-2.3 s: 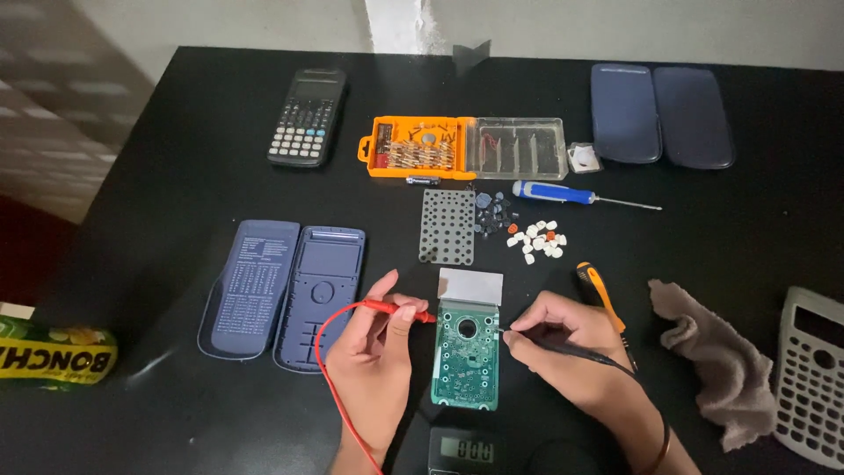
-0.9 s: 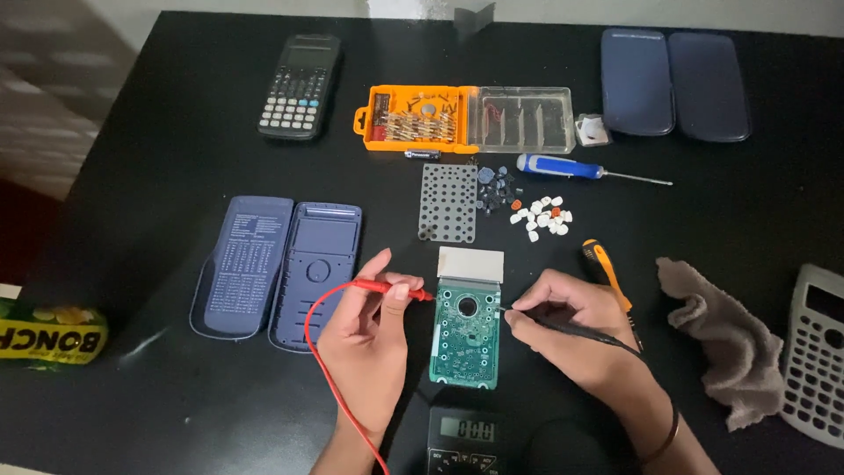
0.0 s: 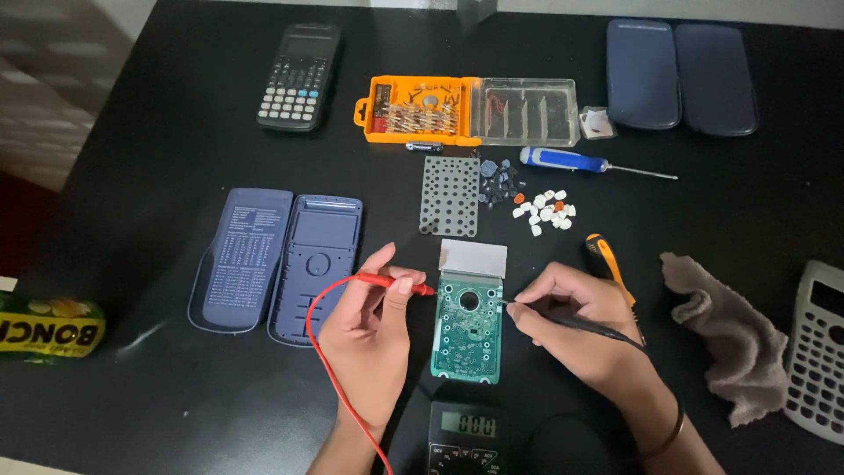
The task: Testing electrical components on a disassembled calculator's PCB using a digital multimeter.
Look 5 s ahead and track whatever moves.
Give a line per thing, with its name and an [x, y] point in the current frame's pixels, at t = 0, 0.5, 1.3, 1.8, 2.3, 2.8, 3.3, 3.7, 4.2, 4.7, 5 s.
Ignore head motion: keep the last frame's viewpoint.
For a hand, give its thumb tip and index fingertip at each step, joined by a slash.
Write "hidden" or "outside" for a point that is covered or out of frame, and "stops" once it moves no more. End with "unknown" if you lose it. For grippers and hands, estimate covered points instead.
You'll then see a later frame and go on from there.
red multimeter probe: [396, 284] [394, 282] [395, 282] [396, 283] [401, 293] outside outside outside [390, 282] [390, 262] [391, 261]
black multimeter probe: [570, 321] [569, 320] [569, 319] [569, 320] [589, 302] [528, 373] [514, 397] [598, 310] [582, 264] [567, 263] [564, 266]
left hand: [406, 283]/[398, 252] [406, 281]/[395, 250] [407, 280]/[398, 250] [408, 279]/[399, 252] [400, 293]/[409, 260] outside/[469, 474] outside outside/[487, 464] [413, 275]/[368, 224] [384, 260]/[392, 247] [391, 260]/[391, 242]
right hand: [511, 309]/[516, 314] [510, 310]/[512, 312] [510, 309]/[513, 310] [512, 311]/[514, 311] [525, 290]/[532, 284] [462, 341]/[450, 379] [458, 361]/[448, 395] [551, 277]/[514, 242] [542, 258]/[524, 254] [539, 264]/[512, 276] [535, 267]/[510, 279]

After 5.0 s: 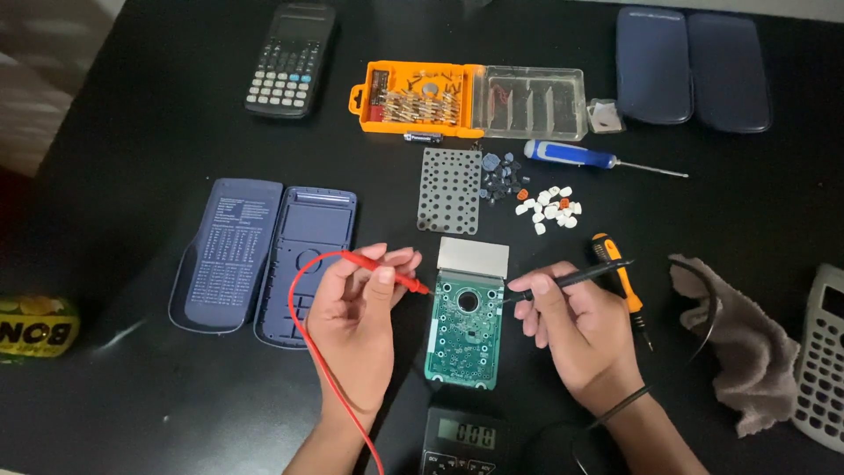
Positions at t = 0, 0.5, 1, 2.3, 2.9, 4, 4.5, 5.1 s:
black multimeter probe: [570, 278] [570, 279] [570, 280] [562, 284] [549, 287] [564, 281] stops
left hand: [386, 271]/[386, 251] [392, 271]/[392, 254] [396, 271]/[395, 254] [400, 274]/[403, 269] [405, 273]/[402, 262] [406, 275]/[411, 268] stops
right hand: [540, 279]/[511, 290] [537, 279]/[512, 291] [536, 277]/[511, 292] [528, 280]/[504, 293] [517, 288]/[505, 298] stops

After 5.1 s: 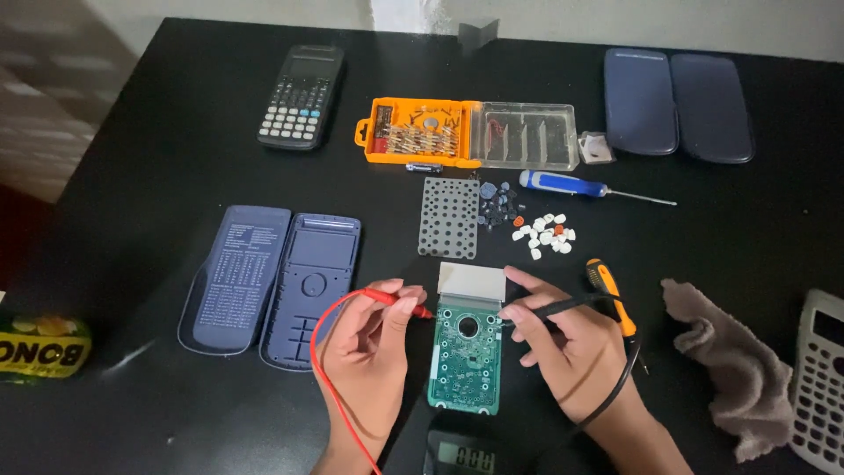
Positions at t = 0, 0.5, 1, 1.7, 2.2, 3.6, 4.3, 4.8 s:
red multimeter probe: [398, 303] [397, 304] [398, 305] [399, 309] [403, 312] [320, 450] outside outside
black multimeter probe: [555, 307] [555, 307] [552, 307] [551, 307] [552, 307] [574, 314] [534, 377] [517, 399]
left hand: [407, 303]/[412, 293] [410, 303]/[412, 295] [404, 305]/[413, 301] [397, 313]/[414, 286] [405, 318]/[421, 284] [335, 469]/[361, 442] outside outside
right hand: [513, 312]/[503, 312] [514, 312]/[503, 312] [514, 313]/[503, 313] [515, 311]/[502, 307] [513, 312]/[501, 306] [545, 306]/[510, 305] [492, 386]/[458, 392] [471, 402]/[450, 420]

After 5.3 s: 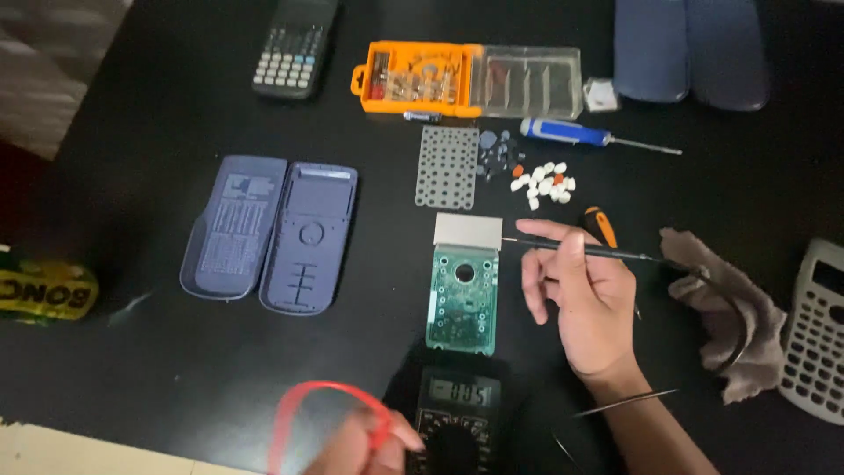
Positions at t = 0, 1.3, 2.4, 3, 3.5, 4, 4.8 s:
red multimeter probe: [382, 427] [388, 251] stops
black multimeter probe: [588, 249] [564, 255] stops
left hand: [396, 424]/[405, 445] [393, 246]/[403, 238] stops
right hand: [570, 234]/[519, 230] [530, 245]/[512, 260] stops

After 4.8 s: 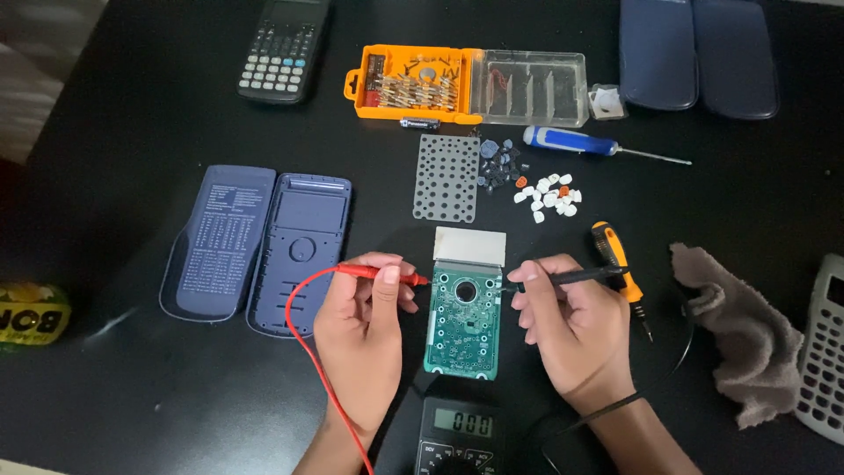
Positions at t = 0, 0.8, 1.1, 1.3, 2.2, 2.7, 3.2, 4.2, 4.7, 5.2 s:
red multimeter probe: [384, 274] [384, 275] [384, 276] [384, 276] [384, 276] [384, 276] [384, 275] [342, 390] [379, 434] [372, 432]
black multimeter probe: [570, 277] [570, 277] [570, 277] [570, 277] [569, 276] [569, 277] [569, 276] [614, 398] outside outside
left hand: [392, 271]/[400, 263] [393, 271]/[403, 265] [393, 271]/[403, 265] [392, 271]/[402, 265] [393, 271]/[403, 265] [392, 271]/[402, 266] [393, 271]/[403, 267] [335, 385]/[364, 377] [368, 438]/[408, 422] [367, 434]/[407, 416]
right hand: [529, 270]/[513, 284] [529, 270]/[513, 282] [529, 271]/[513, 281] [531, 270]/[512, 282] [529, 270]/[513, 282] [530, 269]/[513, 283] [529, 270]/[513, 283] [564, 363]/[540, 359] outside outside

